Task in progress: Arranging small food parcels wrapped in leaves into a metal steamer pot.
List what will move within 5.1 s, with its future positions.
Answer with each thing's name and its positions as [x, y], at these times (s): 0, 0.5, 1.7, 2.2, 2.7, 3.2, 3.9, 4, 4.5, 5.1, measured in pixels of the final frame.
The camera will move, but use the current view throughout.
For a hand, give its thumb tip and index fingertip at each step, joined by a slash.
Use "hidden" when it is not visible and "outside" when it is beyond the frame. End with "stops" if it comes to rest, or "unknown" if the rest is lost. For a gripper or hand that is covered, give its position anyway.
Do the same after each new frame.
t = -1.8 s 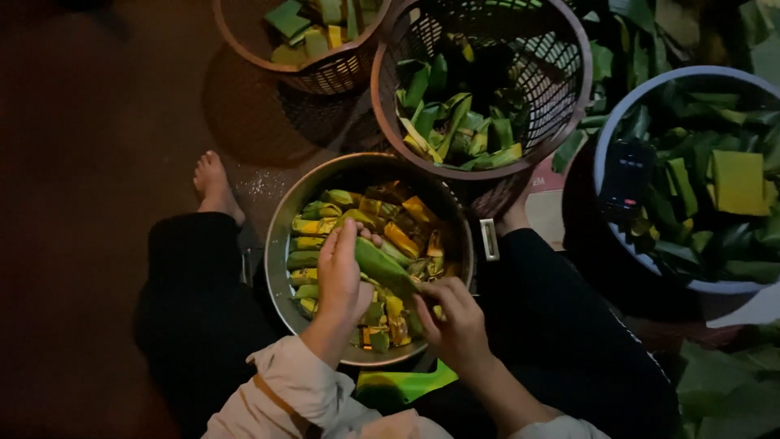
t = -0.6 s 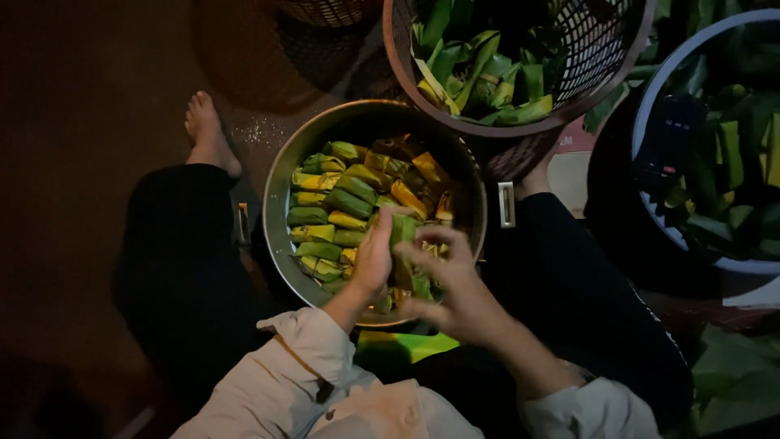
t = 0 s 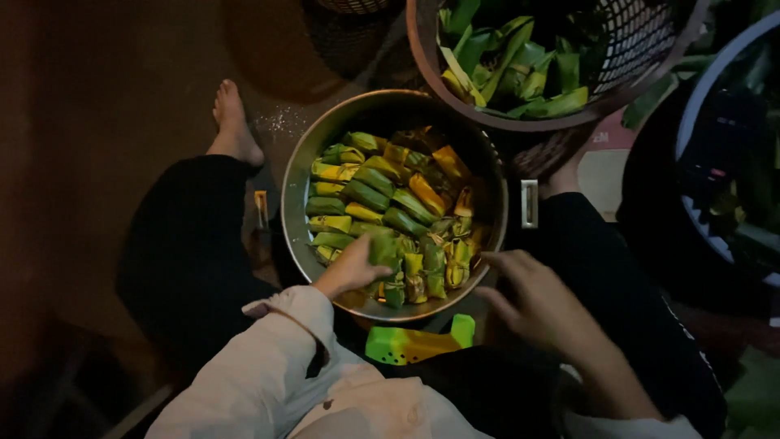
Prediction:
green leaf parcel: [383, 250] [374, 268] [359, 288] stops
yellow-green leaf parcel: hidden hidden hidden [442, 192] [457, 254] hidden hidden hidden hidden hidden
green and yellow leaf parcel: hidden hidden hidden hidden hidden [513, 24] [616, 191] [576, 205] [417, 233] [480, 232]
dark green leaf parcel: [461, 15] [461, 15] [461, 15] [461, 15] [461, 15] [461, 15] [450, 33] [445, 36] [390, 193] [336, 277]
left hand: [396, 273]/[373, 234] [376, 280]/[365, 249] unknown
right hand: [485, 292]/[480, 255] [508, 287]/[509, 263] [527, 320]/[529, 301] [530, 288]/[531, 259] [526, 242]/[524, 226] [518, 52]/[532, 12] [582, 205]/[598, 177] [556, 217]/[565, 192] [395, 249]/[406, 234] [470, 223]/[488, 203]

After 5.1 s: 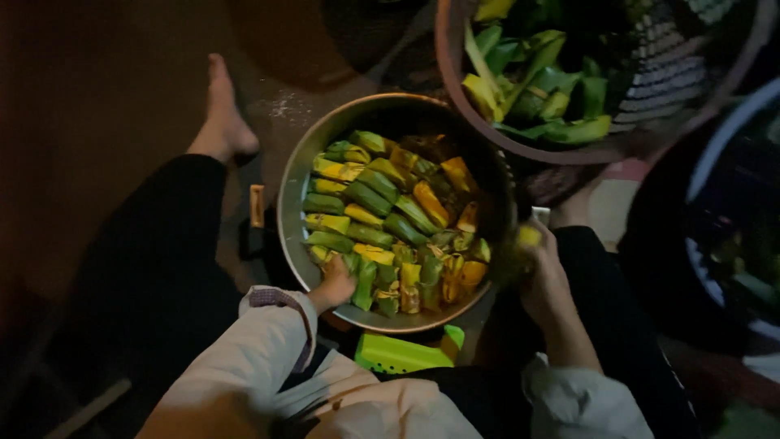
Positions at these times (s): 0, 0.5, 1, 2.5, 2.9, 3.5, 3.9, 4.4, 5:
green and yellow leaf parcel: [517, 250] [395, 219] [333, 242] hidden hidden hidden hidden hidden hidden
dark green leaf parcel: [349, 268] hidden hidden hidden hidden hidden [359, 283] stops
tied green leaf parcel: [536, 95] [536, 95] [536, 95] [536, 95] [533, 116] [492, 224] [349, 256] [333, 261] hidden
light green tied leaf parcel: [557, 101] [557, 101] [557, 101] [557, 101] [557, 101] [557, 101] [557, 101] [557, 101] [571, 94]
left hand: [352, 271]/[345, 260] [355, 286]/[344, 268] [323, 270]/[322, 275] [546, 110]/[527, 105] [538, 120]/[546, 84] [479, 268]/[458, 237] [346, 262]/[342, 225] [344, 272]/[325, 234] [377, 187]/[364, 179]
right hand: [509, 241]/[526, 218] [392, 234]/[399, 202] [327, 254]/[328, 237] [585, 212]/[596, 219] [595, 211]/[607, 214] [476, 236]/[477, 220] [460, 268]/[457, 244] [599, 91]/[604, 85] [578, 102]/[584, 92]

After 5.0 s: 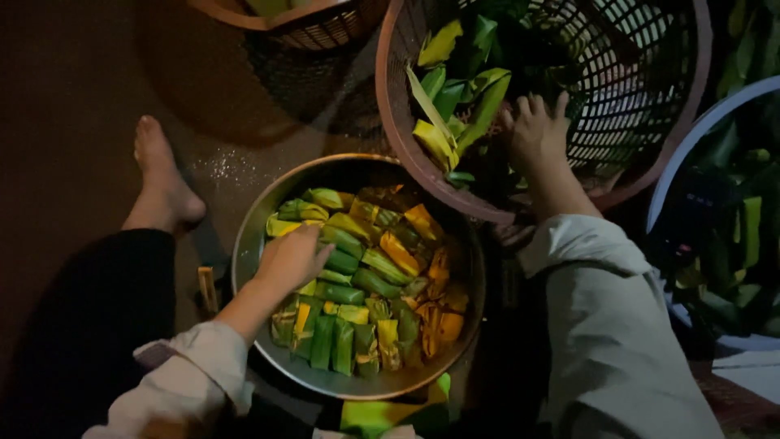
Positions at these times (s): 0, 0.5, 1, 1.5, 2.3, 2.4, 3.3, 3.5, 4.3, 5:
light green tied leaf parcel: [512, 124] [397, 261] [277, 294] [278, 301] [278, 294] [278, 300] hidden hidden hidden hidden
small dark green leaf parcel: hidden hidden [491, 45] [482, 24] [457, 278] [455, 276] hidden hidden hidden hidden
yellow leaf parcel: [440, 43] [440, 43] [440, 43] [440, 43] [440, 43] [440, 43] [456, 36] [466, 44] [564, 352] [455, 316]
left hand: [327, 248]/[313, 238] [419, 289]/[405, 255] [268, 301]/[263, 262] [282, 304]/[282, 276] [324, 290]/[315, 262] [325, 295]/[317, 270] [444, 57]/[435, 30] [439, 79]/[452, 49] [590, 394]/[574, 362] [459, 306]/[435, 287]
right hand: [519, 133]/[523, 122] [401, 312]/[401, 298] [499, 247]/[497, 225] [468, 47]/[511, 5] [445, 266]/[454, 251] [449, 259]/[453, 254] [535, 326]/[533, 289] [516, 323]/[512, 296] [520, 388]/[495, 354] [512, 344]/[528, 319]

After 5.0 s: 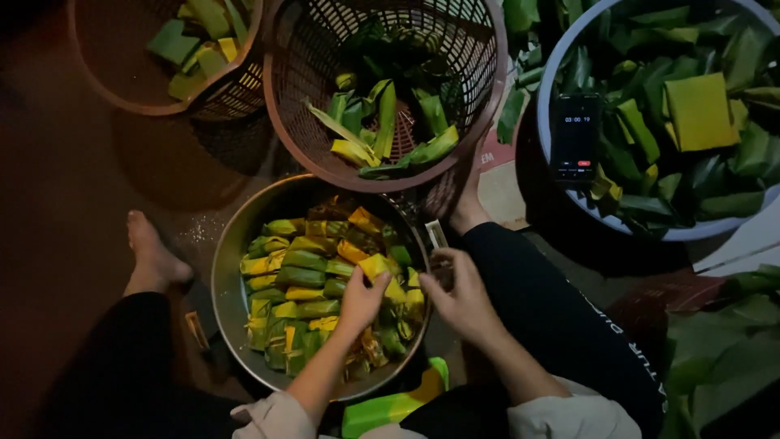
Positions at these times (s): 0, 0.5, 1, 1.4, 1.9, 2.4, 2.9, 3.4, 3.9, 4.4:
yellow leaf parcel: [381, 276] [402, 276] [394, 266] stops
green yellow-streaked leaf parcel: [431, 112] [431, 112] [427, 105] [405, 53] [370, 274] [396, 247] [375, 258] [378, 263] [382, 261] [375, 263]
left hand: [393, 271]/[380, 266] [410, 280]/[393, 264] [398, 279]/[391, 261] [351, 241]/[358, 245] [392, 284]/[364, 234] [408, 253]/[376, 229] [379, 261]/[362, 245] [392, 265]/[374, 251] [390, 265]/[377, 251] [364, 251]/[364, 246]
right hand: [422, 279]/[434, 257] [462, 209]/[466, 189] [418, 113]/[436, 100] [411, 112]/[412, 87] [385, 294]/[395, 236] [405, 269]/[431, 224] [489, 276]/[498, 236] [473, 264]/[477, 230] [418, 60]/[422, 38] [424, 80]/[427, 46]

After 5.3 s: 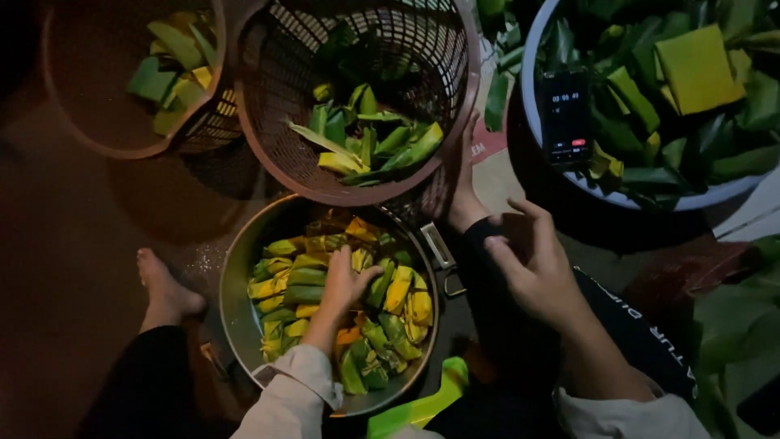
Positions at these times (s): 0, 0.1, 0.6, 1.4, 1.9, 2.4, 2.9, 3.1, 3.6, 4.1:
bright green leaf parcel: [392, 139] [392, 139] [392, 139] [401, 136] [393, 150] [363, 291] [359, 319] [360, 316] [360, 322] [360, 322]
long green leaf parcel: [369, 127] [369, 127] [369, 127] [369, 127] [369, 127] [369, 127] [369, 127] [369, 127] [369, 127] [386, 113]
left hand: [378, 265]/[355, 263] [374, 262]/[354, 263] [376, 261]/[361, 258] [401, 156]/[392, 117] [393, 177]/[385, 142] [378, 302]/[350, 263] [369, 331]/[358, 307] [371, 325]/[358, 303] [378, 180]/[368, 193] [395, 127]/[378, 105]
right hand: [494, 247]/[511, 205] [485, 251]/[504, 206] [482, 250]/[497, 210] [485, 246]/[484, 222] [449, 269]/[450, 237] [381, 317]/[385, 283] [430, 269]/[433, 242] [434, 268]/[435, 240] [473, 250]/[471, 228] [445, 241]/[442, 225]

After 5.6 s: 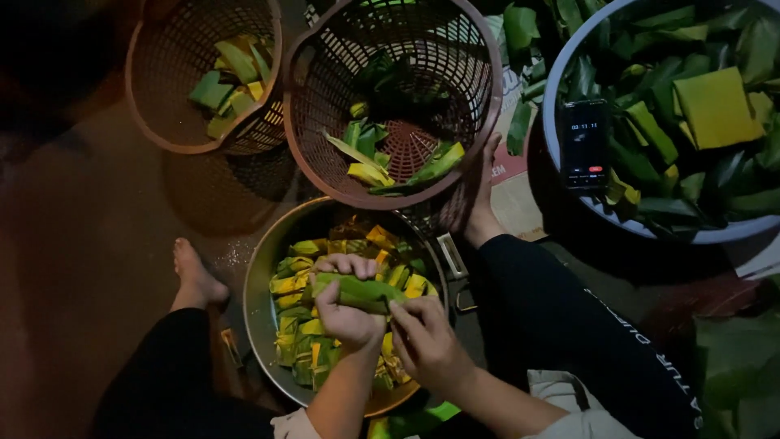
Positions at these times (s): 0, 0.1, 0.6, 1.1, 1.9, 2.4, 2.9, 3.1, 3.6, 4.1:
long green leaf parcel: [358, 293] [353, 291] [394, 311] [384, 268] [338, 230] [349, 244] [350, 248] [350, 250] hidden hidden
folded dark green leaf parcel: [367, 140] [367, 140] [367, 140] [367, 140] [367, 140] [367, 140] [367, 140] [366, 143] [380, 102] [443, 325]
left hand: [338, 282]/[330, 270] [329, 282]/[325, 270] [368, 274]/[389, 278] [361, 245]/[400, 253] [353, 247]/[341, 223] [376, 256]/[361, 266] [386, 265]/[367, 243] [387, 267]/[368, 243] [335, 249]/[333, 240] [437, 371]/[434, 310]
right hand: [394, 329]/[390, 306] [395, 330]/[384, 307] [398, 359]/[413, 324] [377, 347]/[372, 276] [426, 260]/[426, 243] [452, 250]/[452, 234] [406, 155]/[409, 157] [370, 134]/[382, 131] [372, 119]/[387, 99] [430, 346]/[440, 311]

